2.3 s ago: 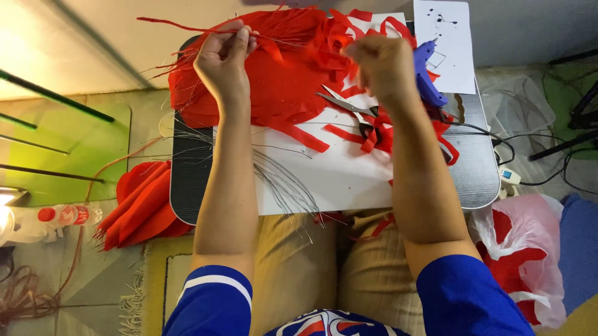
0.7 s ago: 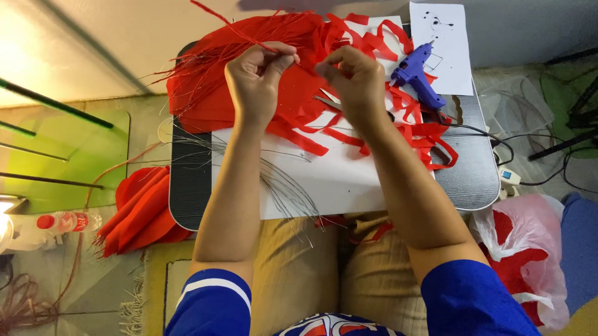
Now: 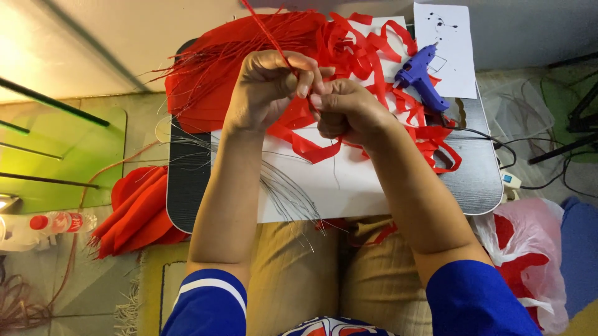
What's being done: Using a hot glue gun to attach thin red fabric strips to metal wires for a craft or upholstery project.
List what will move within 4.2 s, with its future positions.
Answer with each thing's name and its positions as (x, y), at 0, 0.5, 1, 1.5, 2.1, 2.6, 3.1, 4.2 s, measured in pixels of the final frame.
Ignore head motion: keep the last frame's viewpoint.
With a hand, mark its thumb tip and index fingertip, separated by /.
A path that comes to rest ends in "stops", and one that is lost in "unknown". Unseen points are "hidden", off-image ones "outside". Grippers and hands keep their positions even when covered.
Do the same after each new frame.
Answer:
wire wrapped in red fabric strip: (292, 67) (308, 36) (325, 21) (340, 11) (286, 20) (314, 49) (265, 53) (279, 57)
left hand: (296, 81)/(307, 68) (317, 15)/(335, 26) (327, 1)/outside outside/(376, 15) outside/(274, 1) (334, 62)/(343, 53) (253, 38)/(277, 42) (220, 6)/outside
right hand: (313, 100)/(322, 116) (327, 79)/(336, 93) (343, 101)/(342, 115) (334, 95)/(329, 101) (340, 85)/(347, 101) (336, 80)/(338, 92) (322, 95)/(328, 104) (335, 90)/(352, 124)

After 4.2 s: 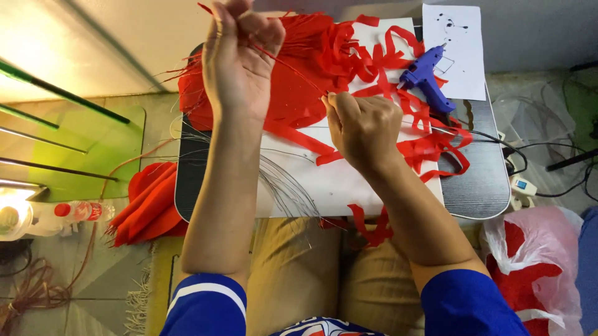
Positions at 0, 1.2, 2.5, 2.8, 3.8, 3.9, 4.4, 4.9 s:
wire wrapped in red fabric strip: (276, 59) (286, 74) (286, 29) (311, 27) (279, 44) (280, 45) (305, 38) (301, 43)
left hand: (218, 12)/(248, 3) (270, 60)/(271, 44) (273, 1)/(270, 4) (314, 16)/(315, 18) unknown
right hand: (332, 91)/(348, 124) (332, 105)/(344, 120) (309, 51)/(316, 61) (322, 37)/(327, 50) (297, 73)/(306, 86) (299, 76)/(303, 88) (324, 54)/(332, 74) (304, 58)/(311, 71)

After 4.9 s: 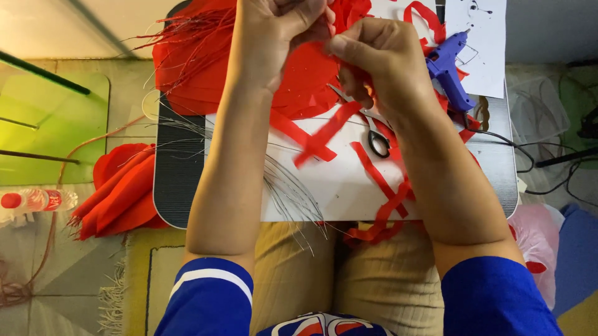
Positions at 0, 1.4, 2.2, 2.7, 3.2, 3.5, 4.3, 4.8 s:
wire wrapped in red fabric strip: (325, 21) (332, 21) (327, 28) (329, 10) outside outside outside outside
left hand: outside/(327, 5) (344, 0)/(336, 8) (325, 11)/(325, 25) (335, 2)/(330, 17) (329, 0)/outside (348, 0)/(334, 10) (349, 7)/(339, 10) (331, 13)/(334, 12)
right hand: (328, 41)/(334, 58) (344, 32)/(346, 50) (328, 47)/(334, 58) (340, 37)/(348, 55) (333, 38)/(347, 55) (343, 33)/(351, 53) (343, 25)/(351, 47) (341, 41)/(340, 54)

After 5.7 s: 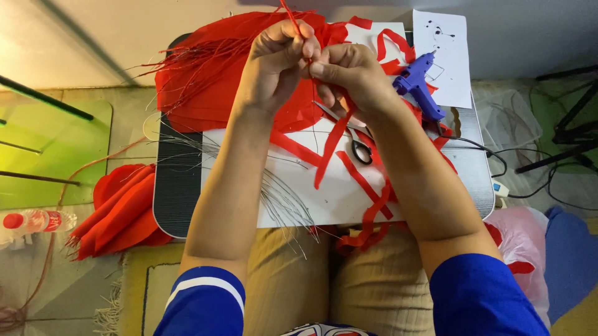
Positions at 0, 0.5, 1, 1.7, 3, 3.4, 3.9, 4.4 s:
wire wrapped in red fabric strip: (299, 33) (300, 32) (308, 36) (269, 47) (248, 49) (245, 54) (230, 55) (233, 59)
purple hot glue gun: (416, 82) (416, 82) (416, 82) (416, 82) (419, 79) (453, 77) (340, 86) (337, 90)
left hand: (303, 40)/(309, 38) (314, 38)/(315, 40) (318, 43)/(324, 45) (323, 52)/(322, 49) (280, 39)/(284, 39) (282, 45)/(288, 43) (284, 47)/(292, 48) (286, 47)/(292, 49)
right hand: (311, 66)/(318, 78) (317, 52)/(326, 68) (326, 70)/(327, 81) (342, 53)/(337, 74) (415, 102)/(433, 87) (435, 56)/(441, 54) (336, 98)/(351, 98) (342, 95)/(349, 93)

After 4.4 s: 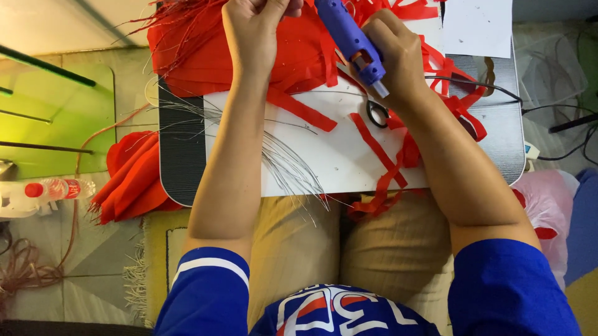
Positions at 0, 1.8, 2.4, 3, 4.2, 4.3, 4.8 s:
purple hot glue gun: (349, 37) (363, 31) (360, 37) (362, 37) (360, 36) (357, 38) (363, 34)
right hand: (354, 44)/(362, 41) (377, 37)/(384, 45) (375, 38)/(377, 48) (370, 37)/(380, 49) (378, 37)/(381, 52) (377, 41)/(380, 53) (376, 32)/(385, 46)

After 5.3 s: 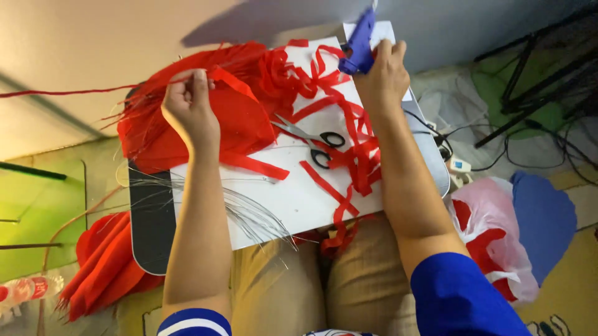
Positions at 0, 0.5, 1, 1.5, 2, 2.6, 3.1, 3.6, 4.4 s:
wire wrapped in red fabric strip: (154, 86) (202, 80) (213, 95) (236, 90) (249, 99) (226, 93) (221, 92) (246, 90) (270, 86)
purple hot glue gun: (361, 45) (356, 77) stops
left hand: (199, 70)/(204, 73) (247, 79)/(252, 84) (262, 85)/(268, 91) (263, 93)/(268, 102) (284, 114)/(289, 126) (288, 105)/(289, 106) (253, 88)/(258, 94) (266, 93)/(271, 99) (279, 101)/(281, 99)
right hand: (359, 69)/(376, 59) (314, 85)/(322, 53) (289, 116)/(295, 91) (293, 106)/(293, 102) (295, 126)/(299, 132) (300, 134)/(298, 145) (269, 118)/(285, 105) (283, 109)/(292, 96) (291, 109)/(295, 115)

